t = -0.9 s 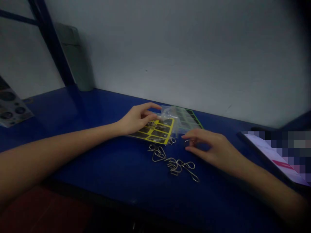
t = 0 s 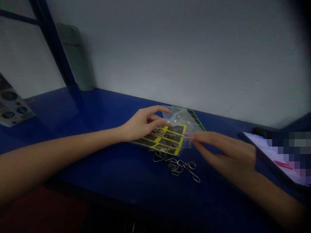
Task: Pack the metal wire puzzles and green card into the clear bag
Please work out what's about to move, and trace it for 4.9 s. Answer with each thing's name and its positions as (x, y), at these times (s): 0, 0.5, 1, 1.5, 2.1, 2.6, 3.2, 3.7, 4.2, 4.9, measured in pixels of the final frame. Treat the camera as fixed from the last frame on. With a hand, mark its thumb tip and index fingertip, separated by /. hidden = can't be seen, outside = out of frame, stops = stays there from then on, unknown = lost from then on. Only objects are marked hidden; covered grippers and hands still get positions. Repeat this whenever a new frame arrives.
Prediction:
clear bag with yellow card: (166, 136) (166, 128) (166, 127) (174, 133) (177, 138) (177, 134) (165, 112) (149, 114) (153, 114) (154, 111)
left hand: (167, 122)/(171, 115) (161, 117)/(165, 109) (164, 116)/(167, 107) (177, 143)/(185, 117) (195, 191)/(197, 118) (198, 176)/(201, 118) (162, 128)/(183, 115) (153, 128)/(168, 116) (154, 123)/(156, 115) (149, 120)/(157, 112)
right hand: (195, 142)/(186, 140) (201, 136)/(193, 130) (193, 131)/(197, 128) (198, 124)/(198, 121) (189, 128)/(203, 121) (185, 129)/(199, 111) (184, 132)/(194, 104) (192, 129)/(193, 109) (195, 134)/(192, 113) (204, 124)/(206, 110)

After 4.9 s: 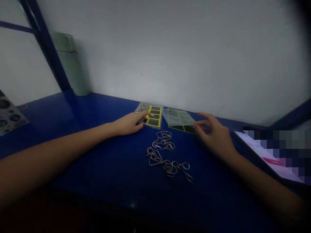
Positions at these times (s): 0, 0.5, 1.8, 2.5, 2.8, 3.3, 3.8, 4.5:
clear plastic bag: (179, 118) (174, 118) (163, 142) (162, 142) (163, 142) (162, 144) (159, 146) (159, 145)
left hand: (145, 123)/(152, 115) (160, 137)/(166, 116) (167, 160)/(166, 121) (165, 160)/(163, 123) (164, 158)/(163, 124) (164, 154)/(164, 126) (163, 160)/(166, 128) (164, 155)/(166, 127)
right hand: (196, 126)/(198, 113) (192, 128)/(195, 114) (183, 142)/(186, 120) (181, 143)/(187, 119) (184, 142)/(189, 118) (185, 140)/(190, 117) (183, 143)/(186, 121) (184, 143)/(189, 120)

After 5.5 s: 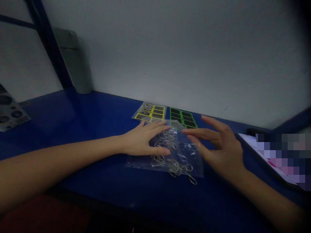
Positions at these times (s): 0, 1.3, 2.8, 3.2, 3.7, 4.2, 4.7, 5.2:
clear plastic bag: (168, 149) (168, 150) (168, 150) (166, 147) (166, 149) (166, 146) (164, 140) (162, 133)
right hand: (191, 140)/(201, 117) (190, 141)/(198, 124) (191, 140)/(196, 130) (188, 142)/(196, 118) (187, 141)/(200, 111) (180, 151)/(195, 112) (188, 139)/(200, 109) (194, 137)/(192, 125)

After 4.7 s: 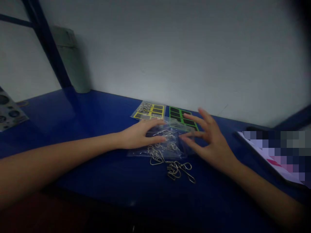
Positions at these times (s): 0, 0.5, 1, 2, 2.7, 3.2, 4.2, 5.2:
clear plastic bag: (163, 139) (160, 132) (156, 128) (157, 123) (156, 120) (150, 120) (151, 127) (155, 131)
green card: (182, 118) (183, 120) (190, 127) (198, 125) (205, 122) (211, 135) (197, 139) (193, 137)
left hand: (165, 141)/(168, 124) (161, 132)/(163, 117) (160, 128)/(162, 114) (159, 123)/(158, 111) (156, 119)/(157, 110) (151, 119)/(153, 112) (152, 125)/(159, 121) (157, 132)/(162, 122)
right hand: (186, 138)/(198, 108) (193, 136)/(191, 124) (190, 142)/(188, 126) (200, 131)/(193, 118) (213, 126)/(201, 116) (223, 141)/(210, 130) (209, 145)/(199, 134) (208, 140)/(195, 129)

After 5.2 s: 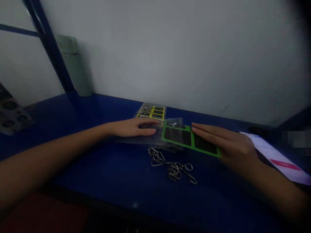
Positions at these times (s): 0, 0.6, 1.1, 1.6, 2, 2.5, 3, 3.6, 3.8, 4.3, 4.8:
clear plastic bag: (155, 133) (160, 140) (162, 142) (158, 131) (156, 129) (160, 135) (163, 141) (155, 128) (155, 130) (158, 134) (161, 140)
green card: (190, 138) (170, 146) (161, 145) (152, 133) (150, 131) (154, 137) (156, 144) (150, 131) (150, 132) (152, 136) (155, 142)
long looped wire puzzle: (187, 171) (187, 171) (187, 171) (187, 171) (186, 161) (190, 132) (169, 134) hidden hidden hidden hidden
metal wire puzzle: (173, 148) (173, 148) (173, 148) (173, 148) (173, 148) hidden hidden (171, 147) (180, 147) (188, 134) (173, 136)
left hand: (155, 134)/(161, 123) (164, 142)/(172, 129) (167, 142)/(173, 129) (160, 129)/(165, 120) (157, 127)/(161, 118) (161, 131)/(167, 123) (165, 135)/(172, 128) (156, 123)/(160, 118) (157, 125)/(161, 119) (160, 129)/(165, 122) (163, 134)/(170, 127)
right hand: (206, 141)/(192, 130) (196, 153)/(180, 146) (191, 153)/(176, 146) (192, 150)/(187, 143) (189, 163)/(183, 159) (198, 134)/(200, 133) (184, 148)/(174, 142) (183, 158)/(176, 148) (184, 153)/(178, 144) (192, 137)/(192, 135) (190, 146)/(177, 144)

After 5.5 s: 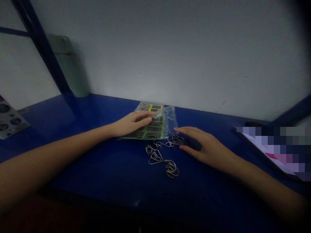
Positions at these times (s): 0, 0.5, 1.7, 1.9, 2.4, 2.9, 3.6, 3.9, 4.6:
clear plastic bag: (152, 125) (153, 128) (159, 137) (160, 141) (156, 132) (153, 130) (160, 142) (157, 137) (152, 128)
green card: (146, 129) (147, 131) (154, 140) (155, 144) (151, 136) (147, 132) (153, 146) (151, 139) (146, 131)
ring-shaped wire puzzle: (177, 140) (184, 137) (180, 132) (168, 135) hidden hidden hidden hidden hidden
small double-loop wire puzzle: (160, 144) (160, 144) (160, 144) (160, 144) (160, 144) (179, 144) (173, 144) (164, 137) hidden
coiled metal wire puzzle: (172, 169) (172, 169) (172, 169) (172, 169) (172, 169) (172, 169) (172, 169) (172, 169) (175, 156)
left hand: (153, 121)/(157, 116) (154, 123)/(159, 118) (161, 129)/(168, 124) (164, 133)/(172, 128) (157, 125)/(163, 119) (155, 123)/(160, 119) (163, 134)/(171, 130) (160, 129)/(166, 124) (153, 121)/(157, 119)
right hand: (182, 146)/(174, 131) (185, 139)/(180, 129) (189, 141)/(187, 140) (184, 147)/(175, 141) (190, 142)/(184, 135) (186, 147)/(175, 147) (187, 150)/(173, 148) (192, 146)/(177, 143) (183, 163)/(172, 152)

